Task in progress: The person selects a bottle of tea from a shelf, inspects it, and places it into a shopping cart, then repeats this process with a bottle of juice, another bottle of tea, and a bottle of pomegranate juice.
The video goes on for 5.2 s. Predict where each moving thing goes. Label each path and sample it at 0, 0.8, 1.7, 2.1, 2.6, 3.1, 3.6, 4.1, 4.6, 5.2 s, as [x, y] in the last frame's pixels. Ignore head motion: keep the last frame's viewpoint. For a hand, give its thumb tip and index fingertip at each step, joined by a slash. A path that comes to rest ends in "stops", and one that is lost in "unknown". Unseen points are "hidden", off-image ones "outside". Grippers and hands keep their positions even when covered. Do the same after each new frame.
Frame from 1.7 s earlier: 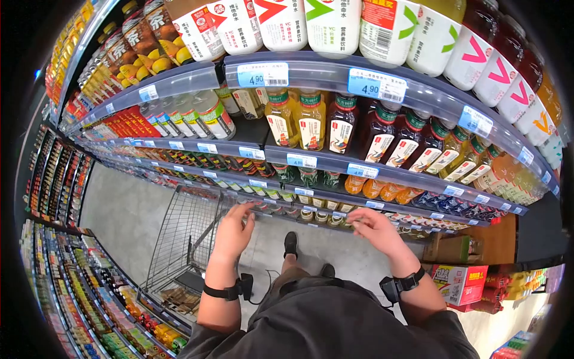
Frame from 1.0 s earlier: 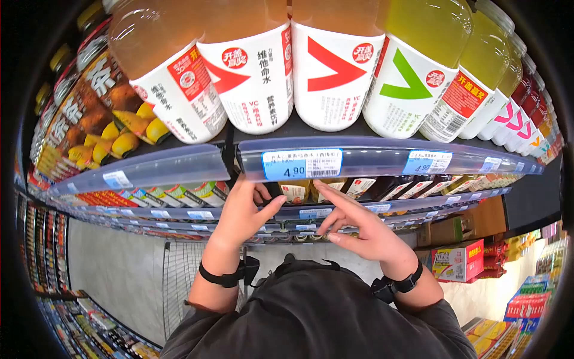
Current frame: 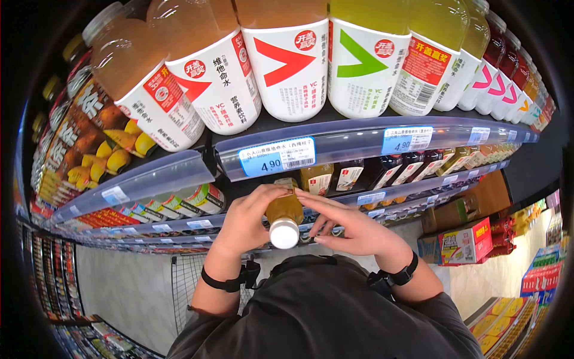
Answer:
yellow tea bottle with white cap: [284, 212] [328, 299] outside outside outside outside [202, 345] [218, 330] [226, 326] [224, 329]
left hand: [286, 223]/[285, 191] [349, 311]/[323, 290] outside outside outside outside [194, 351]/[195, 353] [217, 334]/[217, 337] [227, 330]/[226, 333] [223, 334]/[223, 336]
right hand: [322, 239]/[302, 198] [353, 307]/[330, 276] outside outside outside outside [205, 337]/[207, 334] [223, 339]/[222, 332] [228, 336]/[228, 330] [227, 329]/[231, 324]

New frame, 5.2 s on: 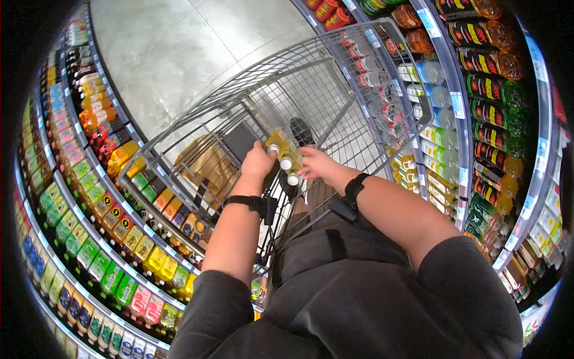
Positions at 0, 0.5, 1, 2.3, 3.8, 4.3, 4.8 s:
yellow tea bottle with white cap: [516, 279] [516, 279] [516, 279] [516, 279] [516, 279] [512, 282] [506, 304]
left hand: [275, 152]/[261, 146] [208, 245]/[194, 230] [192, 300]/[182, 292] [411, 310]/[420, 304] [519, 287]/[525, 282] [516, 283]/[521, 279] [497, 309]/[508, 313]
right hand: [300, 162]/[298, 152] [316, 178]/[311, 167] [358, 238]/[349, 223] [419, 296]/[422, 288] [491, 311]/[505, 302] [502, 304]/[517, 296] [489, 316]/[506, 308]

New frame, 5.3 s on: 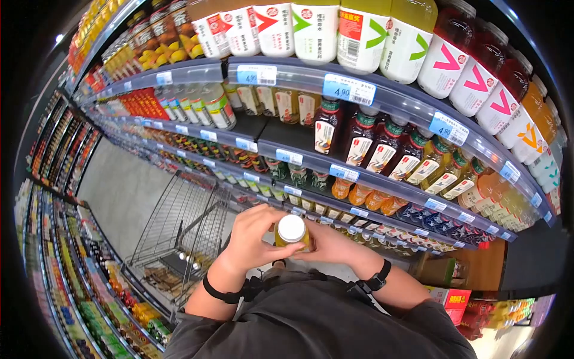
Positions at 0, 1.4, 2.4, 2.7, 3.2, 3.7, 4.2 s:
yellow tea bottle with white cap: [293, 233] [149, 289] [150, 246] [159, 244] [177, 245] [181, 246] [178, 250]
left hand: [299, 244]/[288, 219] [131, 284]/[134, 285] [140, 248]/[138, 249] [155, 244]/[154, 247] [174, 247]/[175, 250] [179, 247]/[178, 251] [161, 250]/[161, 253]
right hand: [296, 258]/[293, 222] [157, 288]/[163, 286] [158, 239]/[162, 240] [164, 248]/[167, 246] [174, 253]/[177, 251] [179, 250]/[184, 250] [183, 234]/[188, 235]

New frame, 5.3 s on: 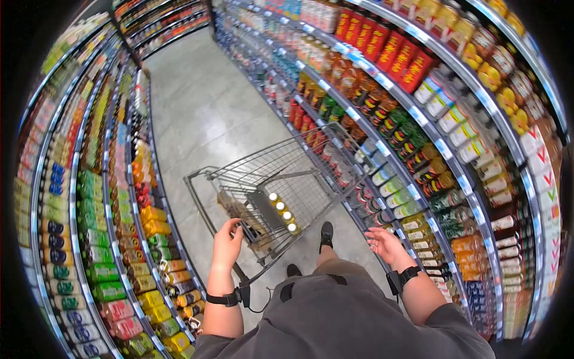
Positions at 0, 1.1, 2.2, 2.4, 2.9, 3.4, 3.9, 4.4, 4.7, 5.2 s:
dark red tea bottle with white cap: [505, 223] [505, 223] [505, 223] [505, 223] [504, 225] [509, 224] [500, 260] [479, 280] [463, 266] [369, 241]
left hand: [241, 228]/[239, 221] [438, 241]/[440, 233] [497, 223]/[502, 215] [505, 215]/[509, 206] [508, 222]/[508, 216] [507, 234]/[514, 217] [495, 265]/[510, 254] [486, 295]/[497, 277] [470, 284]/[477, 257] [363, 233]/[355, 213]
right hand: [376, 234]/[370, 229] [455, 307]/[454, 301] [500, 268]/[507, 250] [506, 258]/[517, 236] [510, 247]/[519, 227] [508, 259]/[519, 236] [495, 285]/[506, 263] [468, 295]/[475, 274] [454, 286]/[460, 275] [388, 262]/[381, 243]

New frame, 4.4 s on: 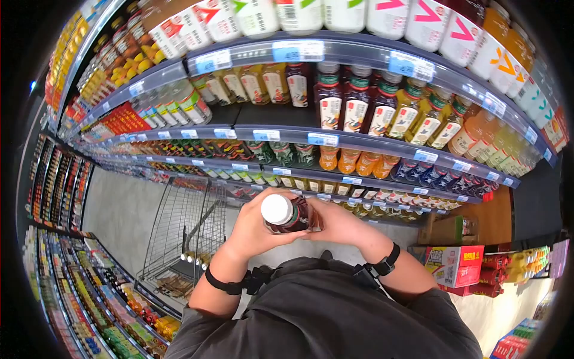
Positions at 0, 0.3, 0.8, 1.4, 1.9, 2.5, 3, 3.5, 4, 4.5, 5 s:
dark red tea bottle with white cap: [292, 215] [237, 230] [179, 263] [170, 279] [173, 268] [193, 261] [199, 267] [206, 261] [208, 255] stops
gray wire shopping cart: [186, 238] [186, 238] [186, 238] [186, 238] [186, 238] [186, 238] [186, 238] [186, 238] [186, 238] [193, 256] [188, 260]
left hand: [303, 234]/[294, 198] [228, 252]/[210, 220] [140, 273]/[137, 263] [128, 294]/[128, 290] [132, 280]/[134, 283] [154, 253]/[155, 256] [171, 253]/[171, 258] [178, 251]/[178, 255] [168, 256]/[167, 257] [155, 297]/[154, 296] [178, 311]/[177, 310]
right hand: [307, 237]/[302, 203] [246, 254]/[247, 236] [168, 277]/[165, 265] [147, 285]/[149, 279] [142, 264]/[150, 261] [168, 242]/[172, 245] [176, 255]/[177, 252] [180, 254]/[183, 253] [194, 234]/[197, 235] [200, 244]/[201, 245] [208, 252]/[202, 247]

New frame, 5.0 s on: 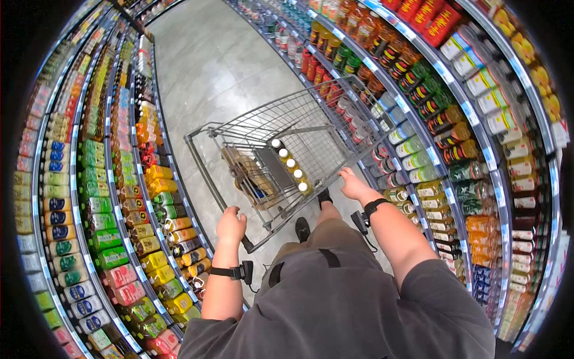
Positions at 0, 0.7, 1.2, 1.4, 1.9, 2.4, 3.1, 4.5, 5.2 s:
dark red tea bottle with white cap: [523, 212] [523, 212] [523, 212] [523, 212] [523, 212] [523, 212] [511, 228] [494, 276] [468, 277]
gray wire shopping cart: [285, 157] [308, 183] [314, 189] [316, 187] [355, 201] [381, 198] stops
left hand: [242, 215]/[238, 210] [251, 250]/[254, 242] [256, 260]/[260, 253] [257, 260]/[259, 251] [343, 241]/[334, 232] [461, 226]/[460, 217] [524, 234]/[525, 221] [506, 286]/[521, 277] [483, 305]/[495, 283]
right hand: [344, 186]/[338, 173] [361, 223]/[354, 209] [376, 236]/[368, 220] [395, 239]/[390, 225] [451, 279]/[450, 270] [478, 291]/[481, 281] [526, 256]/[538, 240] [499, 286]/[513, 267] [471, 303]/[478, 286]

